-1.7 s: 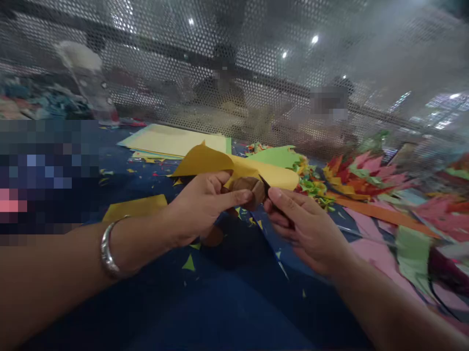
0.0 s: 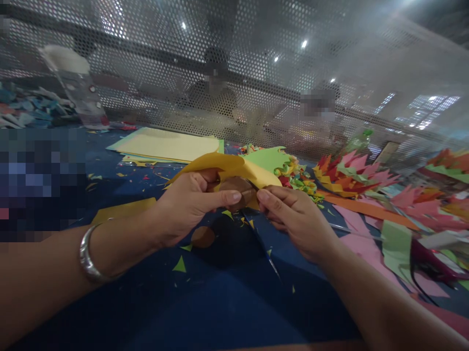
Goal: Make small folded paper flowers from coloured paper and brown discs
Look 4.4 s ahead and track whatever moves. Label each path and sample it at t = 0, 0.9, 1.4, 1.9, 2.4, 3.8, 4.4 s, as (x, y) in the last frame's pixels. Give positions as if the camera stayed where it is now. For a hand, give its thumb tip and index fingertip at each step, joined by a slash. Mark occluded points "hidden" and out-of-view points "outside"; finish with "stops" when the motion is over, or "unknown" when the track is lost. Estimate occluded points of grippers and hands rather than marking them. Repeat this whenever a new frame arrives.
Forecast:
left hand: (248, 196)/(247, 180) (248, 202)/(249, 189) (247, 200)/(247, 189) (249, 202)/(250, 190) (248, 205)/(253, 195) (249, 203)/(253, 201) (253, 205)/(253, 197)

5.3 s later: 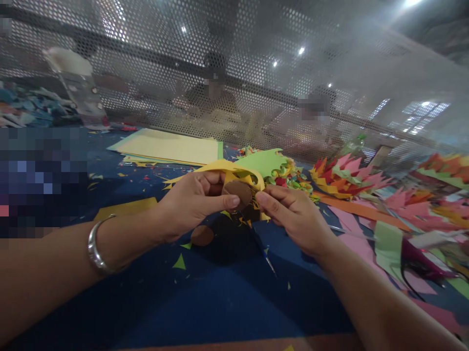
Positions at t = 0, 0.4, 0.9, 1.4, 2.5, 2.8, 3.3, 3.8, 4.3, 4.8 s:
left hand: (248, 201)/(250, 191) (246, 202)/(246, 195) (245, 204)/(250, 197) (244, 207)/(248, 202) (245, 210)/(247, 208) (247, 212)/(247, 211) (246, 209)/(246, 204) stops
right hand: (256, 194)/(271, 215) (256, 194)/(271, 215) (254, 197)/(270, 217) (253, 198)/(269, 219) (251, 202)/(253, 204) (251, 202)/(254, 209) (252, 201)/(254, 206) stops

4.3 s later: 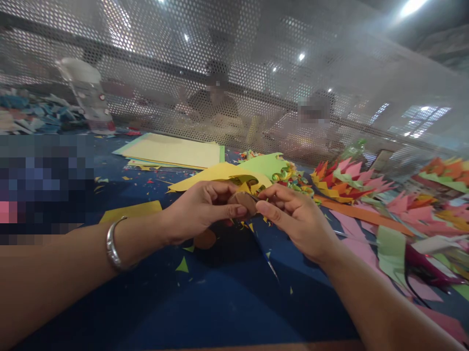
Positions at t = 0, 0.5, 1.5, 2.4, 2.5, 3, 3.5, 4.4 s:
large yellow paper sheet: (220, 173) (220, 173) (220, 173) (220, 173) (220, 173) (220, 173) (223, 176) (234, 179)
larger brown cardboard disc: (242, 205) (242, 205) (239, 206) (240, 208) (240, 209) (238, 211) (232, 238) (232, 238)
small dark red thread snips: (259, 199) (260, 199) (259, 200) (259, 202) (259, 203) (260, 204) (263, 202) (290, 186)
left hand: (252, 213)/(250, 210) (252, 212)/(250, 209) (248, 213)/(252, 206) (248, 216)/(246, 222) (247, 218)/(247, 223) (243, 220)/(242, 226) (249, 214)/(238, 224) (201, 154)/(200, 148)
right hand: (255, 204)/(257, 208) (257, 203)/(258, 208) (257, 206)/(258, 208) (256, 207)/(258, 214) (256, 208)/(258, 214) (254, 209)/(258, 216) (257, 209)/(258, 208) (272, 185)/(281, 190)

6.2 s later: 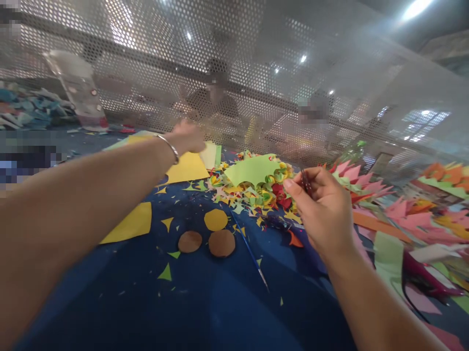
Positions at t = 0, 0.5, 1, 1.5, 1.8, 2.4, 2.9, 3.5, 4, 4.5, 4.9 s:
smaller brown cardboard disc: (190, 242) (190, 242) (190, 242) (186, 241) (207, 221) (244, 196) (254, 194) (261, 188) (233, 211) stops
small dark red thread snips: (306, 183) (306, 183) (239, 237) (203, 249) (230, 220) (266, 191) (274, 190) (284, 186) (255, 204) (255, 210) (256, 208)
green paper with scalloped edge: (252, 171) (258, 163) (200, 140) (192, 156) (198, 161) hidden (206, 173) hidden (224, 193) (234, 194) (236, 193)
right hand: (286, 181)/(295, 184) (286, 182)/(296, 184) (228, 244)/(223, 239) (202, 251)/(194, 242) (222, 219)/(217, 222) (253, 190)/(257, 205) (262, 188)/(265, 200) (272, 184)/(270, 193) (245, 205)/(243, 211) (245, 210)/(241, 213) (240, 207)/(242, 210)

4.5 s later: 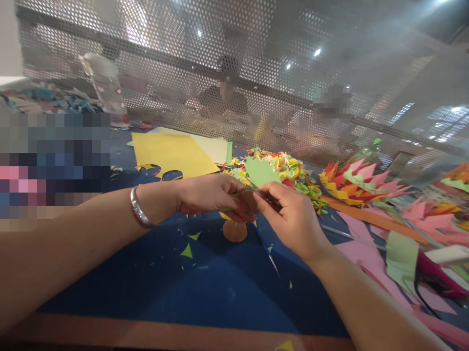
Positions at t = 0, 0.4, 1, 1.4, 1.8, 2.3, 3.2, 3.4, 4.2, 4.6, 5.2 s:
smaller brown cardboard disc: (248, 200) (248, 199) (252, 178) (255, 179) (258, 178) (255, 181) (244, 169) (251, 176) stops
small dark red thread snips: (268, 200) (269, 198) (286, 183) (289, 182) (292, 181) (290, 183) (271, 192) (269, 191) (271, 186) (269, 188) (267, 189)
green paper with scalloped edge: (260, 174) (261, 172) (250, 162) (250, 160) (251, 157) (248, 164) (246, 158) (247, 160) stops
left hand: (253, 216)/(266, 214) (257, 213)/(264, 213) (265, 187)/(266, 190) (269, 186)/(274, 183) (272, 184)/(280, 182) (269, 183)/(268, 191) (255, 170)/(254, 168) (261, 176)/(261, 174) (264, 179)/(262, 172) (264, 180)/(254, 160) (262, 183)/(248, 165)
right hand: (258, 200)/(255, 202) (254, 197)/(256, 200) (264, 184)/(274, 192) (264, 181)/(275, 193) (267, 180)/(277, 191) (263, 185)/(276, 198) (273, 175)/(261, 195) (273, 175)/(261, 198) (273, 175)/(271, 204) (270, 177)/(272, 205) (269, 179)/(271, 205)

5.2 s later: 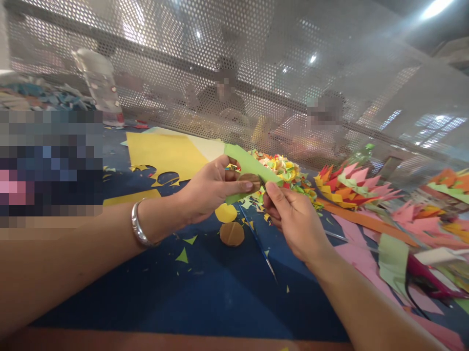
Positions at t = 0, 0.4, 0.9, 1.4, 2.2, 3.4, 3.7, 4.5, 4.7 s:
smaller brown cardboard disc: (248, 181) (247, 183) (245, 186) (241, 182) (247, 192) (247, 196) (245, 196) (243, 204) (243, 205)
small dark red thread snips: (265, 192) (264, 193) (263, 194) (263, 196) (261, 195) (260, 198) (259, 199) (256, 205) (255, 204)
green paper with scalloped edge: (249, 164) (253, 164) (255, 165) (249, 165) (260, 168) (268, 170) (266, 172) (272, 180) (273, 181)
left hand: (260, 186)/(246, 168) (254, 187)/(242, 170) (257, 189)/(251, 170) (251, 185)/(245, 168) (255, 198)/(249, 179) (254, 203)/(253, 179) (252, 203)/(253, 177) (248, 214)/(257, 185) (246, 215)/(258, 187)
right hand: (267, 182)/(269, 209) (265, 184)/(268, 211) (263, 184)/(268, 212) (262, 185)/(266, 212) (262, 187)/(266, 215) (260, 191)/(266, 217) (260, 192)/(267, 218) (255, 196)/(266, 223) (254, 197)/(265, 223)

